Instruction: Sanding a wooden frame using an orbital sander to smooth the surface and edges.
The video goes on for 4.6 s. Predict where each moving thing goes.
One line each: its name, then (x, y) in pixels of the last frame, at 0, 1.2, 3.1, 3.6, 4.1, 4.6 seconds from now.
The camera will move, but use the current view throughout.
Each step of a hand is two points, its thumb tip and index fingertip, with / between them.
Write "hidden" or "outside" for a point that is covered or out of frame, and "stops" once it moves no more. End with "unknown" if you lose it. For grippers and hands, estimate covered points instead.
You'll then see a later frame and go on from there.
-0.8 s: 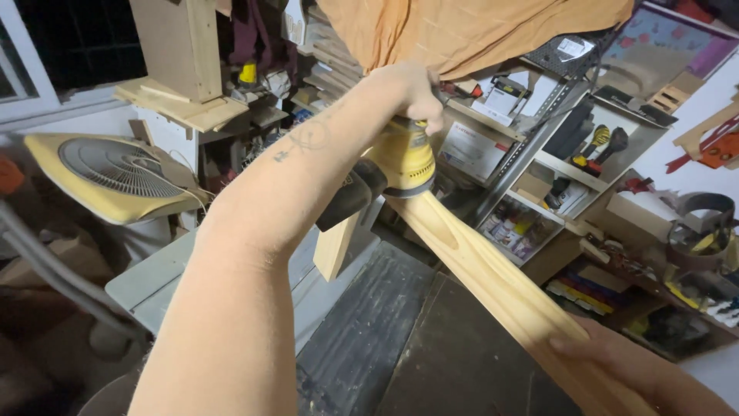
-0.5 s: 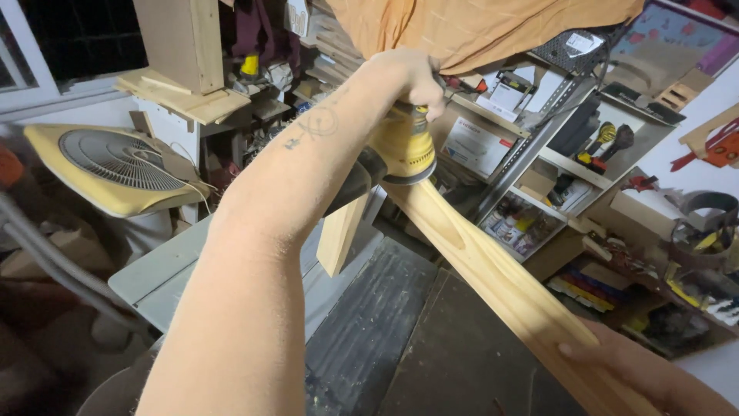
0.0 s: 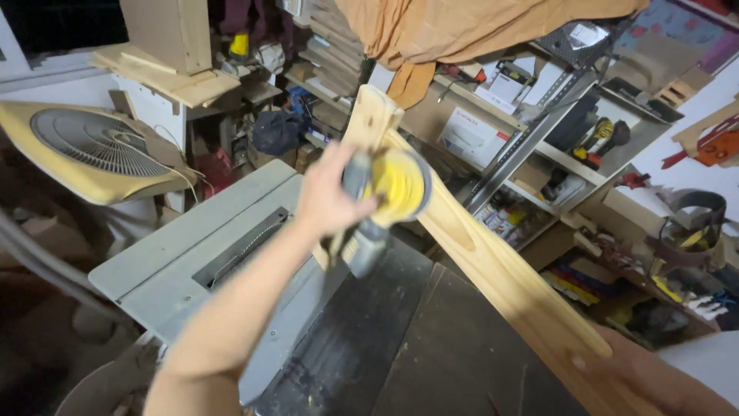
yellow orbital sander: (385, 192) (390, 194) (338, 186) (344, 203) (339, 229) (261, 252)
left hand: (383, 194)/(373, 150) (379, 198)/(366, 165) (328, 188)/(308, 158) (348, 228)/(321, 203) (342, 256)/(326, 230) (263, 273)/(233, 248)

